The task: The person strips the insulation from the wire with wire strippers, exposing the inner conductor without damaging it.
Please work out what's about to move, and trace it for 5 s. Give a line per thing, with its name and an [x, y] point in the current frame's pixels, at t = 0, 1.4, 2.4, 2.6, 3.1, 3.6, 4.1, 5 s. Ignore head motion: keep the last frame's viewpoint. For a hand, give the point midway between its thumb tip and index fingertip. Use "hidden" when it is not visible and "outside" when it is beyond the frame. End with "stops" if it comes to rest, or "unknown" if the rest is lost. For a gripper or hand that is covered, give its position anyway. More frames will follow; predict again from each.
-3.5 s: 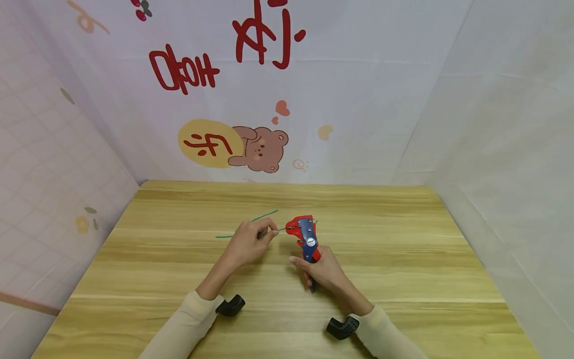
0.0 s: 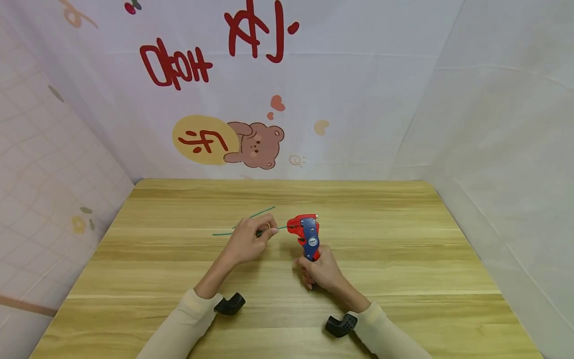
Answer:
red and blue wire stripper: [310, 240] [309, 239] [309, 240] [309, 240] [309, 240] [319, 235] [316, 234] [328, 227]
green wire: [274, 228] [274, 228] [273, 228] [272, 229] [271, 229] [246, 222] [245, 224] [250, 236]
left hand: [276, 234] [277, 234] [272, 236] [272, 236] [272, 237] [250, 229] [246, 230] [251, 240]
right hand: [300, 266] [296, 266] [294, 267] [294, 267] [293, 267] [297, 259] [297, 253] [310, 245]

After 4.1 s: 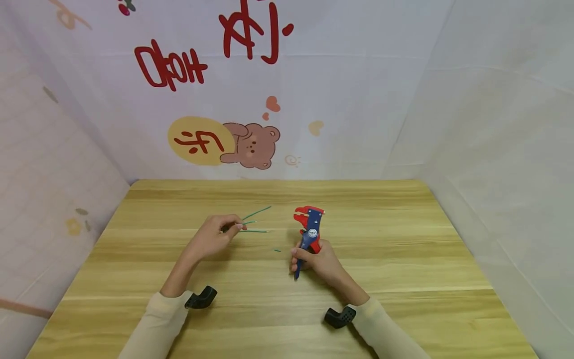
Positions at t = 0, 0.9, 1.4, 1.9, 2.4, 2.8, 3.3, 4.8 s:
red and blue wire stripper: [312, 233] [323, 226] [328, 224] [329, 224] [332, 223] [332, 223] [332, 223] [325, 227]
green wire: [241, 224] [247, 235] [248, 239] [251, 244] [256, 245] stops
green wire: [250, 215] [250, 215] [250, 215] [250, 215] [250, 215] [250, 215] [252, 222] [262, 225]
left hand: [242, 230] [248, 240] [251, 245] [251, 247] [250, 229] [248, 218] [247, 223] [258, 229]
right hand: [293, 252] [306, 244] [311, 242] [313, 241] [315, 240] [315, 241] [316, 241] [309, 247]

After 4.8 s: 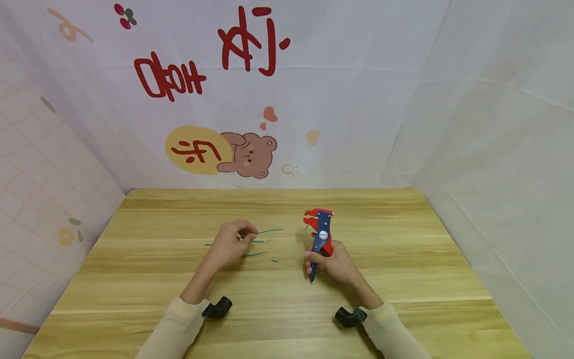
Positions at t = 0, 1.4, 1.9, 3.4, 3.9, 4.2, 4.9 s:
red and blue wire stripper: [322, 235] [310, 243] stops
green wire: [259, 233] [269, 231] stops
left hand: [255, 238] [261, 237] [260, 235] [267, 236] stops
right hand: [306, 255] [294, 268] stops

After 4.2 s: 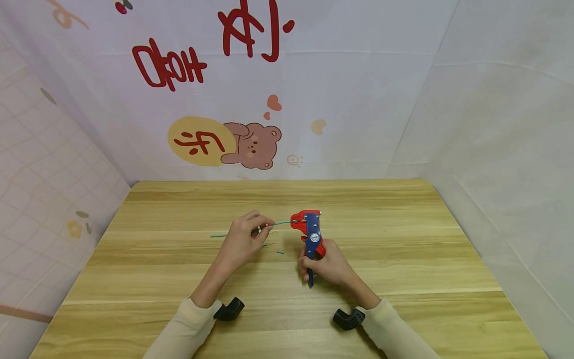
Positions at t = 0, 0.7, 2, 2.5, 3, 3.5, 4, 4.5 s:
red and blue wire stripper: [313, 237] [313, 237] [313, 236] [313, 236] [312, 237] [311, 238] [312, 238] [333, 229]
green wire: [277, 223] [277, 224] [277, 226] [277, 227] [275, 228] [274, 227] [273, 228] [215, 214]
left hand: [272, 229] [273, 229] [275, 232] [274, 232] [270, 233] [268, 234] [264, 234] [214, 219]
right hand: [299, 262] [298, 261] [304, 260] [304, 260] [301, 262] [301, 262] [300, 263] [314, 249]

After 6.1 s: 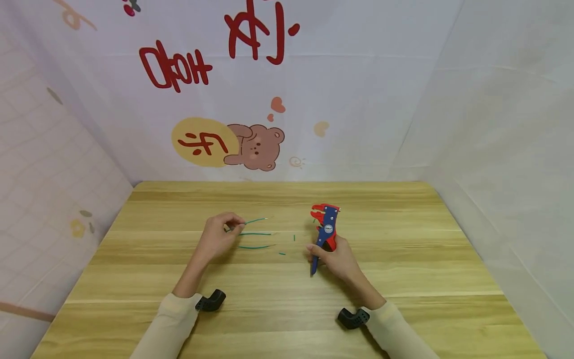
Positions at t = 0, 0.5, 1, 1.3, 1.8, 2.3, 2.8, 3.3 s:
red and blue wire stripper: [327, 229] [337, 227] [350, 225] [357, 223] [357, 227] stops
right hand: [312, 246] [326, 243] [343, 242] [352, 242] [357, 245] [358, 247] [359, 243] [364, 238]

